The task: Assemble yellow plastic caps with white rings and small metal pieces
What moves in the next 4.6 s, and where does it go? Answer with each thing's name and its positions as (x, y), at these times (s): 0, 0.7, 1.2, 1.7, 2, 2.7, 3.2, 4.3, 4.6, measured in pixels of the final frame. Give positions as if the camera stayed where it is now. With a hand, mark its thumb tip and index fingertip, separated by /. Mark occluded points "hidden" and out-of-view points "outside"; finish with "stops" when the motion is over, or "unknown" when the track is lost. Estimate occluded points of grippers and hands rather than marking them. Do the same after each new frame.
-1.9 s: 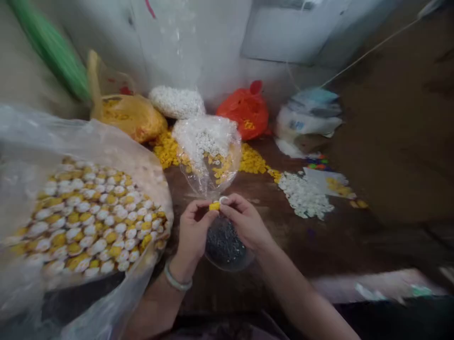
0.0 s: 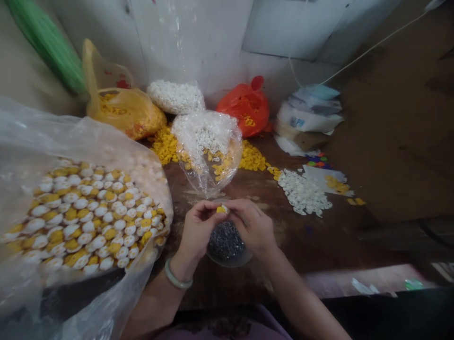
yellow plastic cap: (221, 210) (172, 208) hidden hidden hidden hidden hidden hidden hidden
yellow plastic cap: hidden hidden hidden hidden hidden (207, 198) (210, 199) (227, 216) (224, 211)
left hand: (229, 215)/(219, 207) (189, 190)/(200, 196) (177, 189)/(189, 194) (177, 190)/(187, 193) (189, 192)/(184, 188) (211, 201)/(204, 192) (208, 199)/(205, 194) (227, 214)/(223, 210) (223, 210)/(220, 203)
right hand: (232, 212)/(222, 208) (179, 206)/(169, 206) (109, 210)/(101, 210) (173, 173)/(176, 168) (182, 174)/(183, 174) (219, 200)/(217, 203) (227, 217)/(222, 218) (231, 212)/(220, 212) (268, 177)/(261, 172)

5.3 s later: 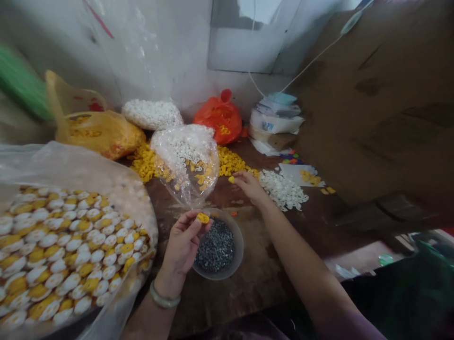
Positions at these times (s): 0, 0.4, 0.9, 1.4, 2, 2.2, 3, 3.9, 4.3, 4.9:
yellow plastic cap: (203, 218) (203, 219) (202, 219) (200, 219) (200, 221) (197, 216) (203, 219) (207, 225) (211, 228) (213, 231)
yellow plastic cover piece: (232, 179) (210, 216) (204, 216) hidden hidden hidden hidden hidden hidden hidden
white plastic ring: hidden hidden hidden hidden hidden hidden hidden (212, 220) (214, 224) (220, 228)
left hand: (201, 220)/(198, 213) (203, 221)/(200, 214) (203, 221)/(199, 215) (203, 222)/(197, 216) (201, 222)/(196, 214) (197, 215)/(194, 208) (204, 222)/(200, 214) (211, 229)/(205, 221) (210, 230)/(211, 229) (210, 232)/(212, 231)
right hand: (231, 178)/(231, 178) (211, 218)/(209, 213) (206, 216)/(205, 217) (205, 220)/(202, 220) (200, 224)/(200, 214) (227, 196)/(222, 192) (260, 189)/(257, 187) (210, 225)/(211, 217) (214, 227)/(218, 219) (218, 230)/(219, 223)

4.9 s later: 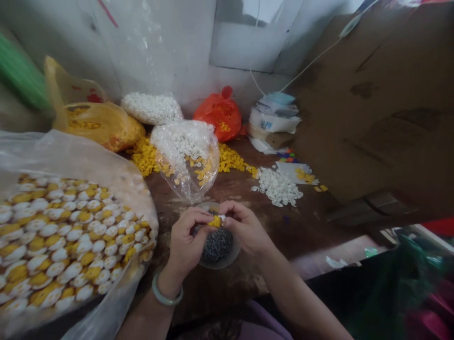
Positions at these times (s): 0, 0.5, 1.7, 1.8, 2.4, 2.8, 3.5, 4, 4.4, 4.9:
yellow plastic cap: (215, 222) (219, 226) (213, 224) (212, 224) (195, 205) (198, 208) (197, 206) (194, 205) (193, 205) (198, 211)
small white plastic ring: hidden hidden hidden hidden hidden hidden hidden hidden (196, 190) (203, 211)
left hand: (212, 223)/(214, 222) (210, 228)/(219, 232) (209, 230)/(220, 229) (210, 224)/(213, 220) (196, 206)/(193, 202) (197, 209)/(195, 204) (195, 207)/(195, 203) (194, 204)/(194, 201) (192, 204)/(192, 203) (206, 214)/(199, 209)
right hand: (221, 220)/(221, 215) (219, 224)/(223, 225) (218, 223)/(218, 227) (221, 213)/(220, 215) (219, 201)/(215, 202) unknown

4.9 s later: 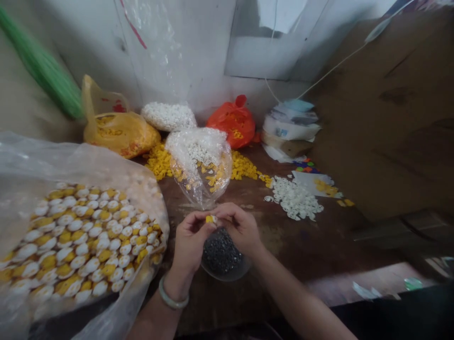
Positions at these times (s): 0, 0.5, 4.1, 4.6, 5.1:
left hand: (217, 223)/(211, 217) (214, 214)/(208, 209) unknown
right hand: (218, 218)/(217, 220) (224, 215)/(219, 206) unknown

